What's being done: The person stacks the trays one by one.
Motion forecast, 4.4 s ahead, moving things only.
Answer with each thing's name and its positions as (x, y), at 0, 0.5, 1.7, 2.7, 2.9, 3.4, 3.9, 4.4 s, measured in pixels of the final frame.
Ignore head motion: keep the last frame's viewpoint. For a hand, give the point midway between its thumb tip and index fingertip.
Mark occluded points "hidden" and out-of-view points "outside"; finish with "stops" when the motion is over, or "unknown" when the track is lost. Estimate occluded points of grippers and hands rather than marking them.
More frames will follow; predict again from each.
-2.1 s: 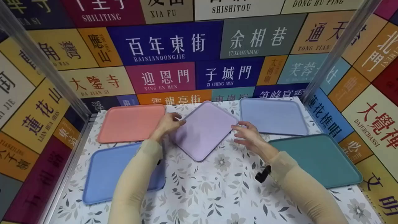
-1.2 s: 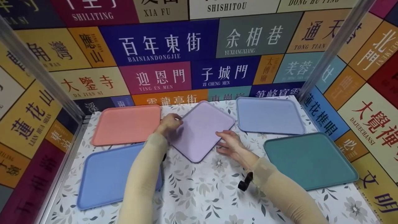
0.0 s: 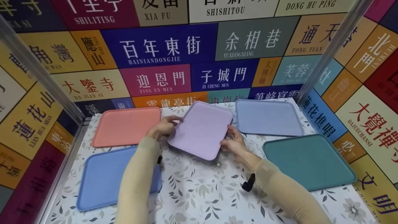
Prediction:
left hand: (183, 123) (187, 122) (186, 129) (184, 129) (184, 129) (167, 128) (139, 133) (115, 144)
right hand: (228, 132) (232, 123) (228, 123) (228, 124) (227, 125) (216, 124) (195, 133) (174, 146)

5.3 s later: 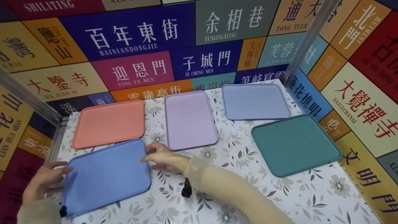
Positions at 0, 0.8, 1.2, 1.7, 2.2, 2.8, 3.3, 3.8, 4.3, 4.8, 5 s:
blue tray: (108, 176) (106, 174) (106, 172) (111, 165) (119, 153) (131, 140) (136, 124) (147, 119) (150, 117) (150, 118) (151, 121)
left hand: (75, 165) (74, 167) (75, 167) (77, 159) (87, 146) (94, 131) (101, 125) (113, 125) (116, 124) (115, 123) (115, 119)
right hand: (147, 153) (146, 156) (149, 156) (152, 146) (162, 134) (172, 122) (179, 115) (175, 118) (172, 122) (175, 120) (177, 121)

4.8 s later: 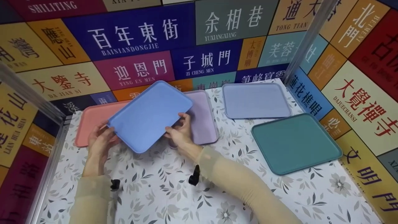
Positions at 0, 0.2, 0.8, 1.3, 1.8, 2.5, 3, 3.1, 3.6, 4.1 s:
blue tray: (150, 116) (151, 119) (152, 127) (158, 125) (170, 118) (188, 115) (191, 117) stops
left hand: (117, 122) (116, 118) (130, 119) (137, 120) (148, 115) (167, 114) (170, 115) (171, 115) (171, 118) (172, 119)
right hand: (175, 119) (177, 119) (183, 118) (188, 114) (198, 107) (213, 105) (215, 106) (216, 107) (215, 108) (214, 110)

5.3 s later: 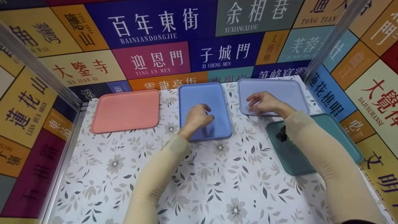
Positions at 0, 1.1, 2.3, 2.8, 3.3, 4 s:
dark green tray: (308, 146) (308, 146) (311, 143) (309, 140) (306, 135) (293, 125)
left hand: (215, 111) (258, 132) (280, 139) (276, 137) (269, 130) (258, 117)
right hand: (251, 103) (316, 110) unknown

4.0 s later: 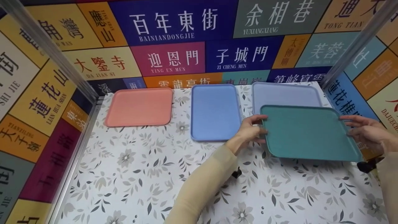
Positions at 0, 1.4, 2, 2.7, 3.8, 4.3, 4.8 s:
dark green tray: (308, 133) (286, 106) (282, 103) (278, 105) (262, 114) (253, 110) (240, 108)
left hand: (272, 122) (254, 108) (252, 107) (243, 100) (239, 101) (229, 102) (217, 103)
right hand: (344, 123) (324, 111) (308, 114) (309, 111) (294, 109) (284, 103) (269, 101)

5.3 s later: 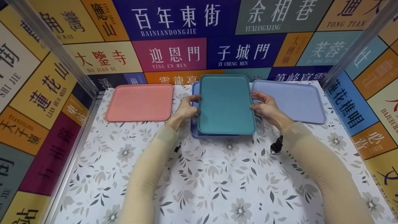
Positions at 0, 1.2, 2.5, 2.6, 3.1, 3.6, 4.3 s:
dark green tray: (226, 104) (216, 107) stops
left hand: (204, 102) (196, 105) (188, 103) (184, 102) (157, 99) (129, 104) (114, 106)
right hand: (254, 97) (244, 100) (230, 95) (226, 95) (204, 99) (185, 104) (175, 105)

